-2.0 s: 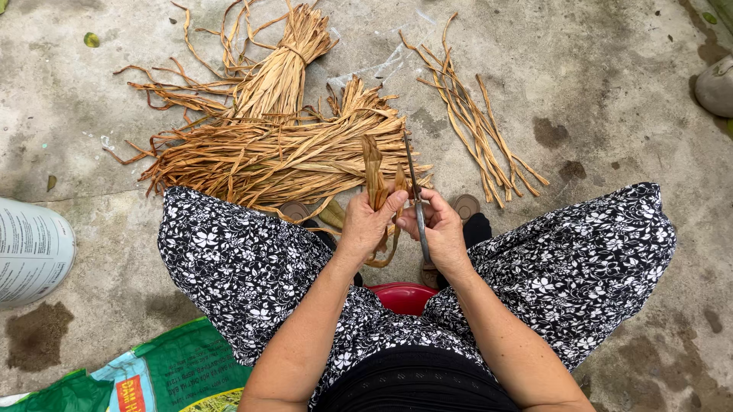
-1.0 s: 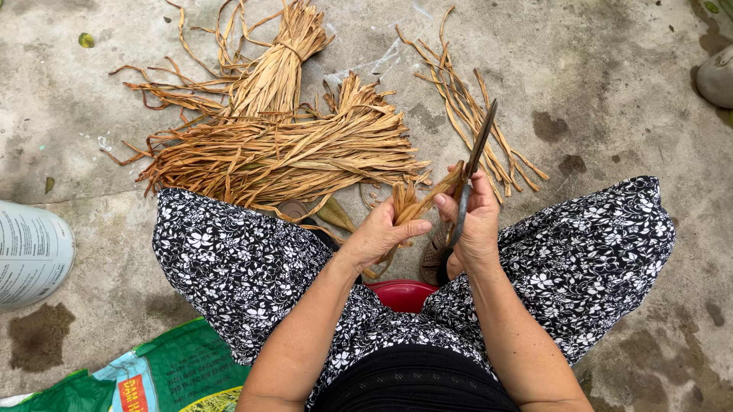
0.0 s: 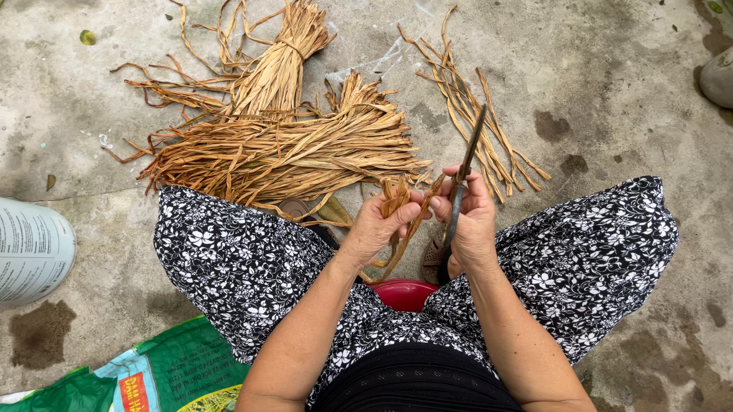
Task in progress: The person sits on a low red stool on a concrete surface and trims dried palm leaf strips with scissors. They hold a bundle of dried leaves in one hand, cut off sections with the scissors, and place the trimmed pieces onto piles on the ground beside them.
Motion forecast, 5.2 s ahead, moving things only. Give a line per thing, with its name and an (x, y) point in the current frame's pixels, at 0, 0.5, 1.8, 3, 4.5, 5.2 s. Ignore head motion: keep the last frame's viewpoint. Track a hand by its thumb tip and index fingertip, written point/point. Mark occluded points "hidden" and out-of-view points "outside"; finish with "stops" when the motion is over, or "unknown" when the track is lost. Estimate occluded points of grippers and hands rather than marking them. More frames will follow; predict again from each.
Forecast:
metal scissors: (460, 181) (417, 195) (413, 197) (465, 229) (437, 198) (466, 199)
small bunch of dried leaf strips: (401, 206) (373, 200) (377, 195) (341, 169) (339, 174) (349, 181)
left hand: (415, 208)/(422, 201) (386, 184)/(386, 179) (386, 181)/(395, 175) (283, 94)/(300, 90) (350, 174)/(369, 193) (360, 184)/(377, 193)
right hand: (431, 200)/(448, 173) (395, 223)/(418, 180) (390, 225)/(402, 187) (429, 256)/(434, 236) (429, 219)/(424, 198) (448, 224)/(451, 193)

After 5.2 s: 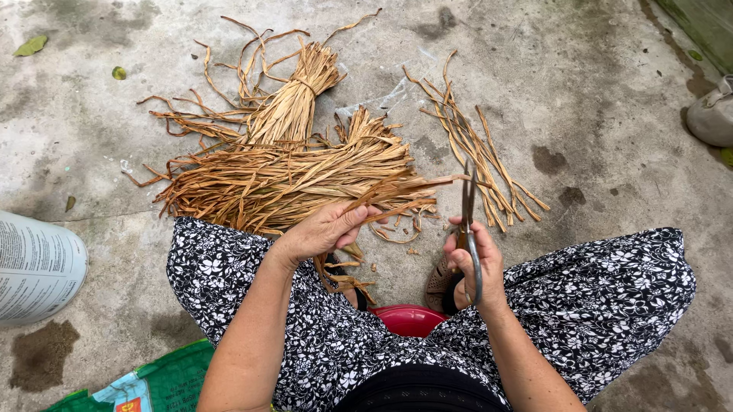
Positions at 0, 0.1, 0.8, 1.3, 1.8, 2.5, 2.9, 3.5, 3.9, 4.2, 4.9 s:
metal scissors: (468, 227) (474, 227) (468, 228) (446, 237) (460, 217) (415, 218) (499, 151) (543, 213) (485, 221) (478, 205) (460, 187)
small bunch of dried leaf strips: (355, 208) (350, 209) (359, 216) (366, 218) (360, 199) (283, 155) (440, 123) (462, 157) hidden hidden hidden
left hand: (366, 210)/(383, 220) (363, 208)/(381, 219) (371, 220)/(383, 229) (380, 223)/(380, 226) (376, 198)/(388, 212) (210, 54)/(239, 76) (364, 72)/(355, 52) (307, 182)/(303, 172) (323, 201)/(321, 188) (337, 205)/(321, 186) (310, 162)/(302, 163)
right hand: (451, 251)/(453, 221) (458, 250)/(457, 218) (445, 252)/(460, 218) (429, 263)/(439, 225) (430, 252)/(445, 211) (405, 237)/(408, 208) (486, 172)/(501, 156) (531, 200)/(538, 207) (474, 214)/(479, 214) (463, 202)/(469, 202) (448, 186)/(455, 182)

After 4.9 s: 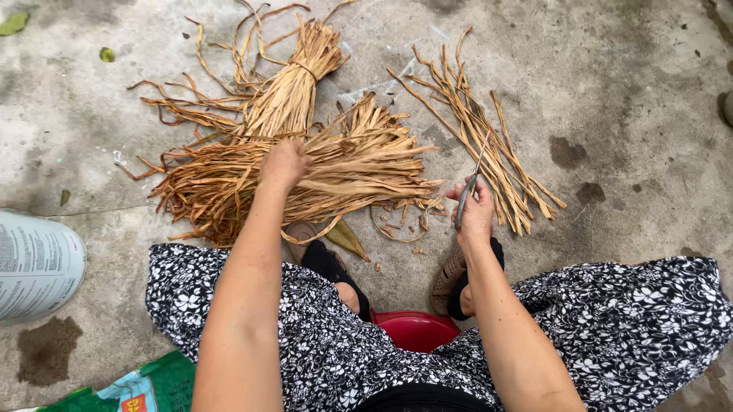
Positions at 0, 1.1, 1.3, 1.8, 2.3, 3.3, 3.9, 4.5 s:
metal scissors: (471, 183) (399, 225) (399, 223) (391, 237) (413, 227) (431, 222) (420, 224) (507, 197)
small bunch of dried leaf strips: (315, 158) (391, 222) (385, 209) (371, 216) (327, 211) (351, 213) (358, 208) (380, 223)
left hand: (311, 155)/(303, 155) (373, 185)/(388, 162) (378, 188)/(385, 177) (351, 179)/(365, 178) (319, 171)/(333, 162) (371, 194)/(371, 189) (389, 212)/(385, 203) (405, 237)/(406, 227)
right hand: (458, 182)/(466, 177) (383, 253)/(383, 219) (383, 247)/(384, 222) (380, 259)/(382, 236) (395, 236)/(400, 224) (412, 254)/(430, 206) (407, 262)/(419, 220) (465, 211)/(483, 191)

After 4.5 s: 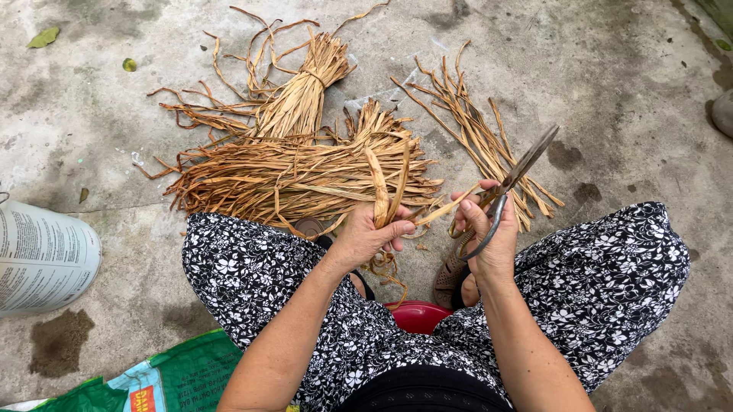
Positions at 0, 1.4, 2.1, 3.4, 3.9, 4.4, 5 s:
metal scissors: (505, 188) (453, 208) (470, 211) (490, 202) (473, 202) (452, 208) (434, 219)
small bunch of dried leaf strips: (385, 215) (403, 227) (381, 226) (400, 225) (410, 229) (367, 205) (371, 204)
left hand: (409, 228)/(410, 220) (423, 240)/(432, 218) (400, 232)/(417, 234) (412, 232)/(406, 231) (435, 247)/(427, 213) (387, 201)/(384, 201) (394, 209)/(391, 206)
right hand: (466, 201)/(482, 183) (425, 231)/(436, 204) (449, 234)/(453, 197) (459, 212)/(481, 189) (444, 217)/(456, 192) (431, 231)/(437, 199) (419, 245)/(422, 219)

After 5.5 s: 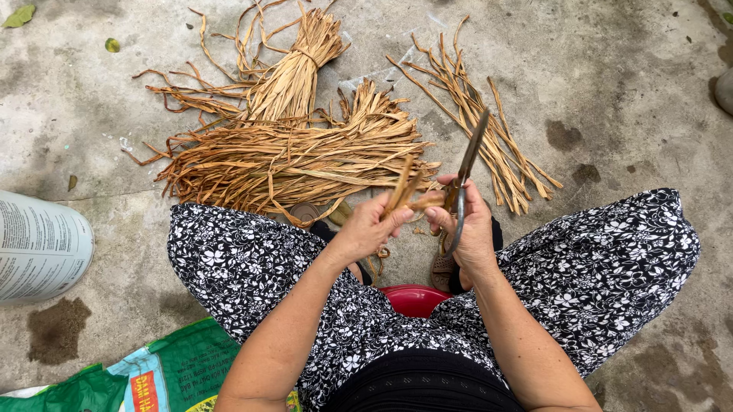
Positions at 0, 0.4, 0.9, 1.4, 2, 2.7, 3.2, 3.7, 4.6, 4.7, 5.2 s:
metal scissors: (460, 185) (465, 181) (511, 179) (436, 228) (425, 262) (416, 212) (413, 219) (429, 209) (435, 220) (443, 220) (422, 222)
small bunch of dried leaf strips: (401, 204) (422, 210) (428, 201) (353, 188) (327, 187) (342, 169) (338, 171) (359, 186) (361, 193) (358, 192) (359, 213)
left hand: (410, 213)/(409, 214) (427, 228)/(418, 216) (414, 204)/(446, 233) (293, 118)/(314, 118) (273, 99)/(301, 94) (365, 157)/(357, 156) (365, 159)/(372, 166) (385, 195)/(384, 201) (385, 206)/(381, 213) (378, 207)/(383, 208) (377, 231)/(389, 232)
right hand: (428, 210)/(441, 183) (424, 211)/(441, 179) (459, 197)/(485, 172) (422, 260)/(421, 237) (416, 277)/(415, 262) (408, 241)/(421, 207) (408, 246)/(404, 219) (419, 234)/(416, 216) (424, 238)/(420, 233) (432, 233)/(425, 229) (433, 235)/(398, 225)

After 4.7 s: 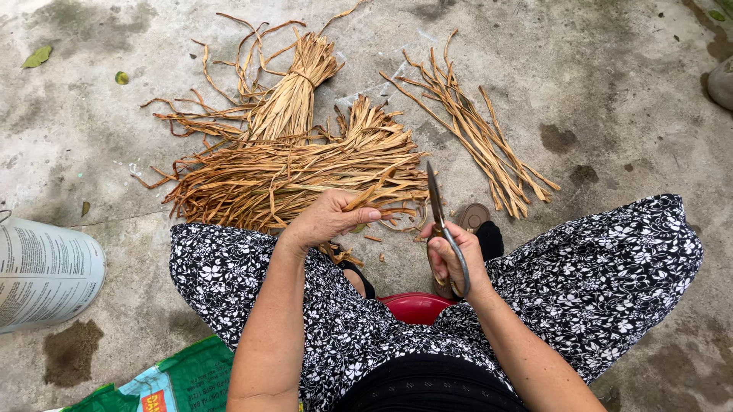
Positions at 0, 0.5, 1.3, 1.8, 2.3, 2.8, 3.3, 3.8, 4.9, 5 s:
metal scissors: (441, 227) (420, 230) (364, 228) (454, 171) (532, 183) (498, 187) (485, 180) (480, 171) (437, 193) (447, 190)
small bunch of dried leaf strips: (357, 204) (359, 224) (308, 174) (371, 114) (467, 136) hidden hidden hidden hidden hidden
small bunch of dried leaf strips: hidden hidden hidden hidden hidden hidden hidden (336, 172) (416, 194) (427, 192)
left hand: (375, 217)/(381, 217) (375, 240)/(387, 241) (291, 134)/(323, 161) outside/(341, 29) (360, 156)/(350, 150) (329, 188)/(327, 170) (343, 195)/(335, 183) (331, 185)/(337, 170) (423, 247)/(405, 223) (417, 226)/(410, 215)
right hand: (430, 240)/(424, 237) (429, 242)/(397, 234) (350, 253)/(357, 223) (448, 186)/(452, 161) (518, 191)/(536, 184) (480, 190)/(495, 189) (465, 184)/(481, 178) (464, 175)/(475, 166) (410, 187)/(411, 172) (417, 190)/(422, 166)

